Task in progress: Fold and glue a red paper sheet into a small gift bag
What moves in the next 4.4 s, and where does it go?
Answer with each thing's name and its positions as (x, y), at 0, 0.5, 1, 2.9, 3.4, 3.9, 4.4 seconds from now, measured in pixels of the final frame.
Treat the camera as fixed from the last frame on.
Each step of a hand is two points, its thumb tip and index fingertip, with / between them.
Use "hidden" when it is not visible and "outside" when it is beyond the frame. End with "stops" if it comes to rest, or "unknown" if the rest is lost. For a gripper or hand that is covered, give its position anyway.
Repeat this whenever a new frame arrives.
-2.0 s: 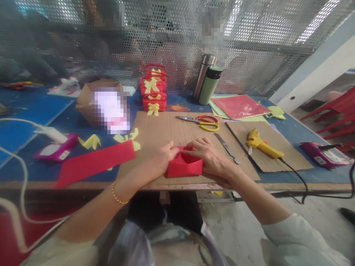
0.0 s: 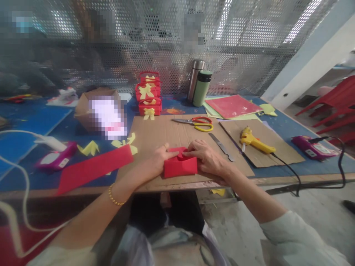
folded red paper bag: (180, 163) (180, 163) (180, 161) (174, 143) stops
left hand: (174, 156)/(182, 160) (169, 152)/(163, 150) (172, 155)/(165, 152) (168, 132)/(171, 132) (167, 132)/(170, 130) (166, 131)/(168, 130) (166, 130)/(168, 128)
right hand: (191, 160)/(180, 157) (185, 158)/(184, 157) (181, 153)/(182, 149) (180, 132)/(185, 135) (180, 133)/(184, 135) (181, 132)/(180, 133) (182, 131)/(179, 131)

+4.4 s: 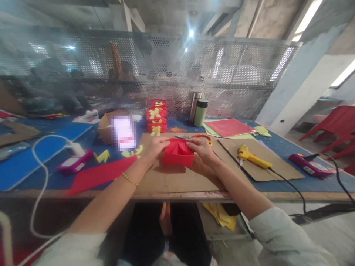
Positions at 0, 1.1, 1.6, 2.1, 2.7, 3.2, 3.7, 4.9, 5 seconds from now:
left hand: (171, 143)/(173, 142) (169, 144)/(173, 138) (167, 143)/(170, 141) (174, 142)/(170, 139) (174, 143)/(175, 141) (173, 143)/(175, 143) (177, 147)/(177, 149) stops
right hand: (185, 143)/(182, 144) (184, 145)/(181, 140) (184, 146)/(181, 142) (187, 146)/(182, 145) (183, 144)/(184, 142) (184, 144)/(186, 149) stops

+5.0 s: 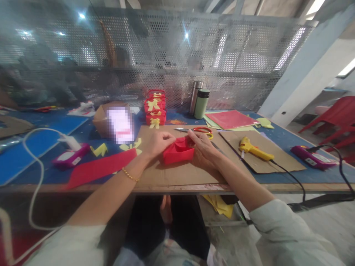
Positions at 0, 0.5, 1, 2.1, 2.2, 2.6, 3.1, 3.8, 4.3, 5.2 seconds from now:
right hand: (187, 130)/(187, 143) (182, 138)/(187, 145) (179, 141)/(185, 147) (184, 136)/(185, 142) (183, 137)/(186, 143) (181, 139)/(186, 145) (183, 137)/(186, 142) (180, 141)/(187, 147) (181, 141)/(187, 148) (183, 137)/(189, 145)

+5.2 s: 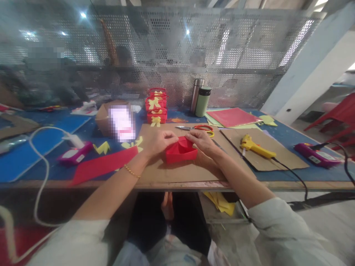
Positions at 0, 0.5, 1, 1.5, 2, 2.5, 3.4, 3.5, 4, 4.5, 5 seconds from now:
right hand: (183, 135)/(190, 143) (182, 136)/(183, 142) (179, 138)/(187, 146) (184, 135)/(189, 142) (180, 139)/(184, 146) (182, 135)/(187, 143) (184, 134)/(189, 142) (184, 134)/(190, 142) (186, 135)/(187, 140) (182, 141)/(184, 146) (189, 130)/(188, 143)

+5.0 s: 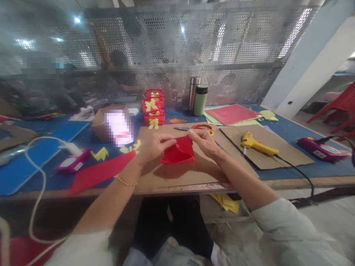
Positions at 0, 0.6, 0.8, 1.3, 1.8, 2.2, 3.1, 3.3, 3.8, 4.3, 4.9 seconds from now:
folded red paper bag: (179, 151) (177, 144) (176, 146) (179, 156) (181, 160) (175, 150) (177, 157) (177, 157) (177, 151) (169, 145) (171, 146)
left hand: (177, 141)/(178, 146) (169, 133)/(170, 139) (171, 135)/(171, 143) (180, 146)/(178, 153) (180, 151)/(178, 155) (171, 142)/(172, 144) (178, 146)/(179, 149) (181, 148)/(181, 151) (177, 146)/(175, 146) (164, 137)/(158, 136) (164, 139)/(162, 136)
right hand: (187, 132)/(187, 145) (188, 128)/(194, 140) (188, 130)/(193, 141) (181, 143)/(184, 149) (183, 148)/(187, 156) (183, 144)/(183, 148) (181, 150)/(184, 154) (181, 150)/(185, 155) (191, 135)/(193, 145) (196, 136)/(190, 141) (189, 144)/(188, 150)

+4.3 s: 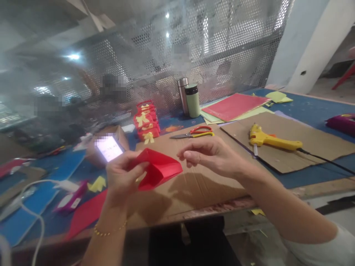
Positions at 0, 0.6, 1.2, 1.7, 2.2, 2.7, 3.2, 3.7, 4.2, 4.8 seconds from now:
folded red paper bag: (158, 168) (160, 169) (163, 170) (158, 167) (156, 169) (155, 170) (170, 177) (178, 187) (179, 187) (181, 190)
left hand: (149, 161)/(143, 160) (152, 162)/(150, 158) (158, 163)/(159, 161) (151, 159)/(151, 156) (152, 163)/(150, 159) (152, 163)/(150, 159) (170, 168)/(172, 169) (180, 177)/(179, 170) (176, 172)/(174, 182) (177, 169)/(175, 167)
right hand: (180, 157)/(179, 161) (180, 163)/(181, 170) (189, 171)/(190, 177) (188, 172)/(178, 170) (174, 179)/(179, 178) (173, 179)/(182, 178) (173, 171)/(179, 171) (177, 178)/(186, 178) stops

